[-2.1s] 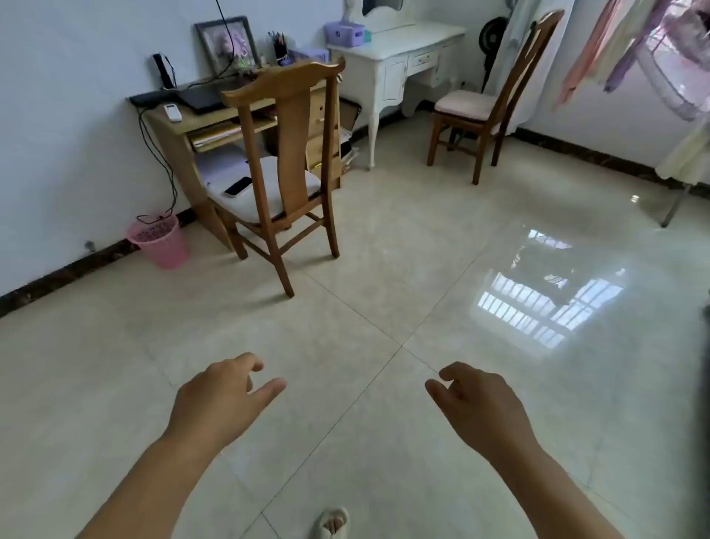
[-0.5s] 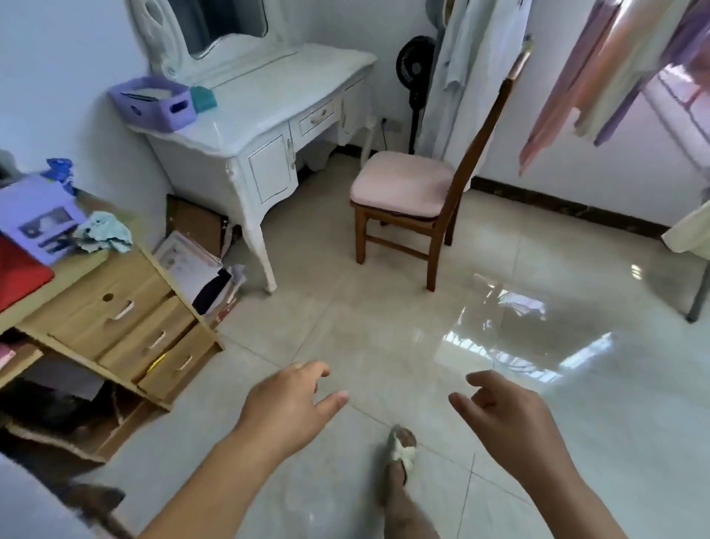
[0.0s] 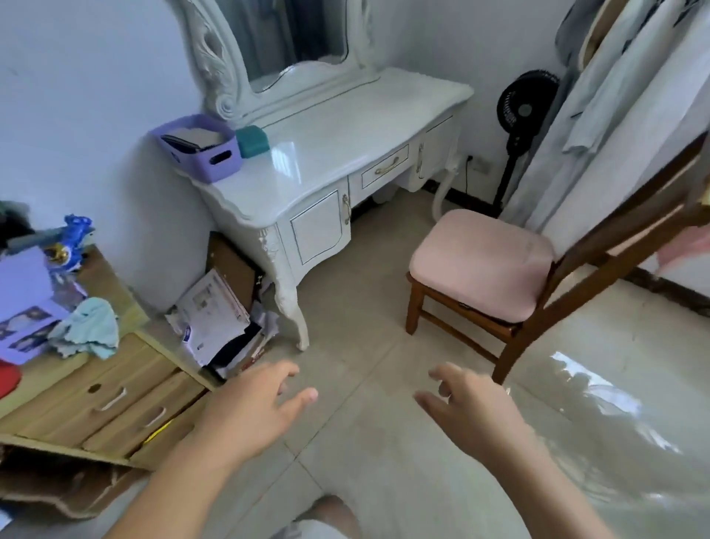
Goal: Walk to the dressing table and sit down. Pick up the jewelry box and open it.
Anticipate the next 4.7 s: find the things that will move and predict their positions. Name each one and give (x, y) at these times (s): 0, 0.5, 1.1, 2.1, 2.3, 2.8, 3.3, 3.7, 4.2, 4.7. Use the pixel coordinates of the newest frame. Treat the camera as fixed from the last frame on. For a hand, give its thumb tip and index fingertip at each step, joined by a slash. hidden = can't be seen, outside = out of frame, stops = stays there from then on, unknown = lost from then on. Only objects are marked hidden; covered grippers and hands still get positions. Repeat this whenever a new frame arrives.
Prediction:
left hand: (316, 385)/(304, 362) (317, 195)/(315, 193) (341, 122)/(336, 123) (338, 106)/(329, 111) (360, 108)/(349, 113) (363, 136)/(354, 135) (368, 134)/(354, 135) (365, 134)/(356, 131) (341, 117)/(332, 120) (270, 142)/(246, 133)
right hand: (412, 382)/(426, 361) (376, 188)/(383, 187) (379, 117)/(383, 120) (358, 99)/(354, 101) (373, 102)/(367, 105) (387, 119)/(380, 122) (387, 122)/(384, 123) (388, 123)/(388, 125) (354, 109)/(348, 113) (273, 136)/(260, 125)

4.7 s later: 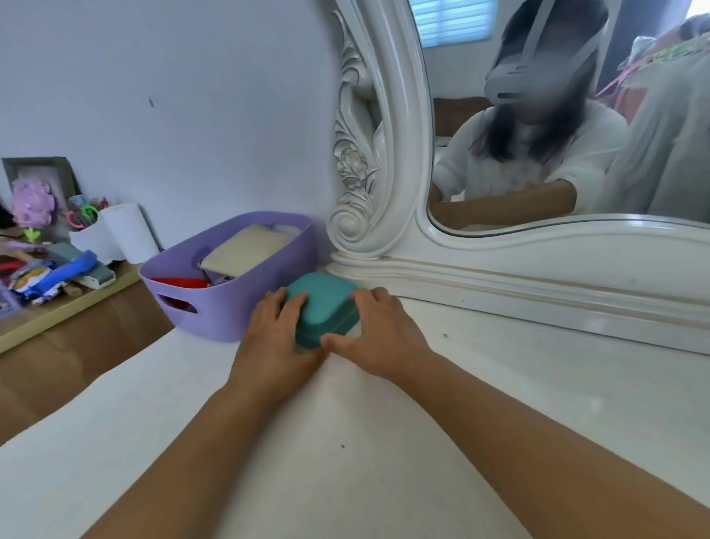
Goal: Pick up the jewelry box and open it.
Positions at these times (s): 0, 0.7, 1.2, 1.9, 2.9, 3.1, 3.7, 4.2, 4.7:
teal jewelry box: (323, 308) (394, 375) outside outside outside outside outside outside outside
left hand: (330, 338)/(301, 287) (350, 348)/(360, 321) outside/(702, 521) outside outside outside outside outside outside
right hand: (323, 334)/(348, 293) (398, 429)/(416, 307) outside outside outside outside outside unknown

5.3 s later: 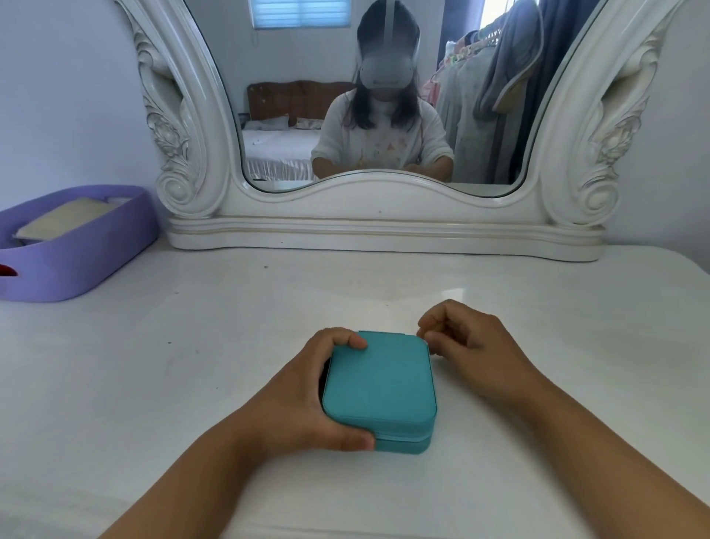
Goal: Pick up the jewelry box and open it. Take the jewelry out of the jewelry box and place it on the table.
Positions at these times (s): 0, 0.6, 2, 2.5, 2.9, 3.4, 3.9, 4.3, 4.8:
teal jewelry box: (380, 389) (344, 387) (286, 369) (289, 358) (264, 360) stops
gold bangle: hidden hidden (285, 300) (285, 300) (270, 294) (270, 292) (359, 320) (375, 368) (373, 377)
left hand: (370, 449)/(366, 345) (340, 433)/(327, 307) (265, 451)/(263, 301) (297, 381)/(269, 273) (268, 394)/(251, 265) (269, 390)/(244, 265) (277, 354)/(243, 271) (347, 388)/(361, 365) (268, 355)/(282, 346)
right hand: (423, 332)/(420, 329) (361, 394)/(355, 328) (337, 291)/(337, 342) (307, 310)/(307, 295) (280, 292)/(293, 277) (296, 281)/(304, 292) (378, 309)/(377, 324) (397, 352)/(398, 369) (375, 346)/(383, 358)

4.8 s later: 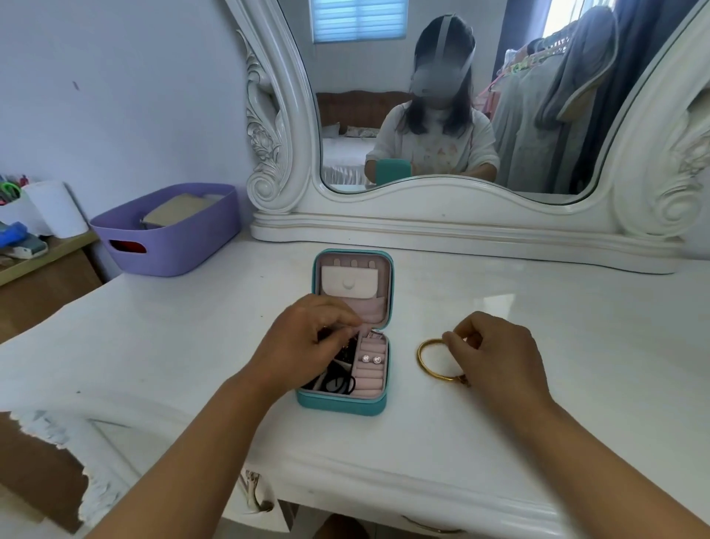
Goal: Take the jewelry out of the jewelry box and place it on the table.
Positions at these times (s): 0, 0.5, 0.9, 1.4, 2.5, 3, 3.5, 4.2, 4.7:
silver stud earring: (365, 359) (365, 359) (389, 352) (417, 345) (494, 380) stops
silver stud earring: (377, 360) (368, 359) (407, 353) (453, 345) hidden (524, 384) stops
black cord necklace with white pendant: (338, 382) (338, 382) (338, 382) (338, 382) (338, 382) (338, 382) (332, 381) (359, 299) (416, 309)
left hand: (355, 329)/(365, 324) (374, 364)/(377, 343) (375, 357)/(369, 355) (422, 339)/(419, 340) (475, 343)/(477, 337) (335, 341)/(345, 337) (331, 366)/(344, 358) (359, 331)/(356, 339) (397, 272)/(429, 283)
right hand: (447, 331)/(454, 343) (367, 358)/(365, 352) (371, 354)/(378, 352) (452, 352)/(452, 355) (522, 372)/(517, 363) (378, 359)/(375, 353) (341, 390)/(359, 386) (429, 246)/(420, 253) (478, 263)/(470, 272)

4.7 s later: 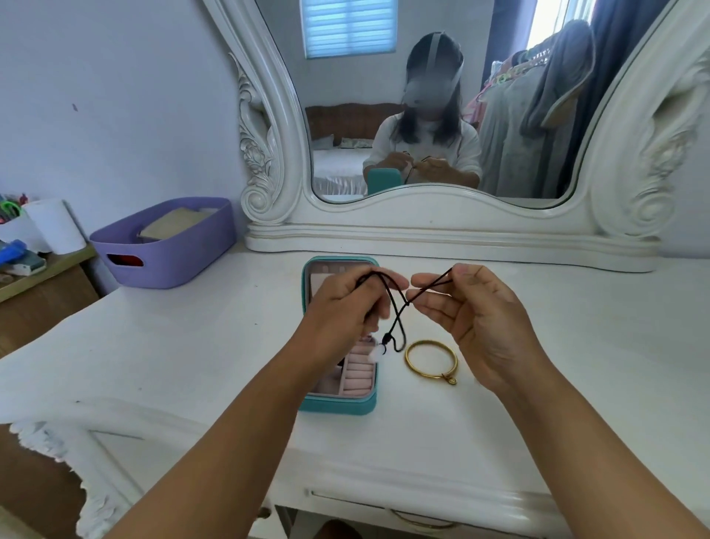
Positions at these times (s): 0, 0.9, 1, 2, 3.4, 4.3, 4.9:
black cord necklace with white pendant: (397, 309) (575, 313) (583, 324) (526, 352) (519, 338) stops
thin gold chain bracelet: hidden hidden hidden hidden hidden (325, 315) (355, 293)
red cord jewelry: (317, 346) (317, 346) (317, 346) (317, 346) (315, 342) (307, 315) (316, 341)
left hand: (380, 276)/(409, 285) (540, 278)/(553, 255) (549, 293)/(562, 271) (519, 311)/(508, 294) (310, 343)/(307, 340) (300, 264)/(304, 272) (351, 284)/(360, 276)
right hand: (455, 265)/(447, 273) (583, 333)/(570, 319) (594, 350)/(575, 332) (555, 349)/(553, 333) (326, 345)/(320, 333) (329, 303)/(323, 299) (355, 273)/(351, 270)

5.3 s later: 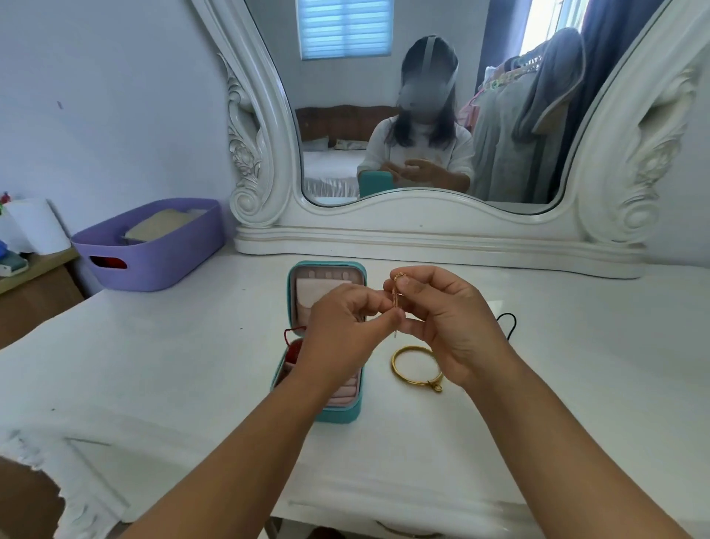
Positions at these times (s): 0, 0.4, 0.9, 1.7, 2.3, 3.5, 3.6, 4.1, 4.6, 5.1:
thin gold chain bracelet: (396, 304) (486, 318) (558, 335) (600, 358) (598, 383) (577, 381) stops
left hand: (401, 307)/(403, 311) (472, 307)/(484, 312) (544, 316)/(549, 333) (580, 362)/(573, 376) (618, 413)/(596, 413) (299, 349)/(313, 344) (296, 349)/(307, 341) (287, 347)/(299, 335) (278, 346)/(294, 329) (265, 357)/(288, 355)
right hand: (394, 281)/(390, 277) (489, 290)/(485, 289) (542, 339)/(527, 327) (611, 347)/(599, 332) (583, 339)/(575, 325) (326, 350)/(318, 346) (319, 350)/(310, 343) (279, 372)/(276, 366) (305, 366)/(287, 355) (293, 380)/(279, 378)

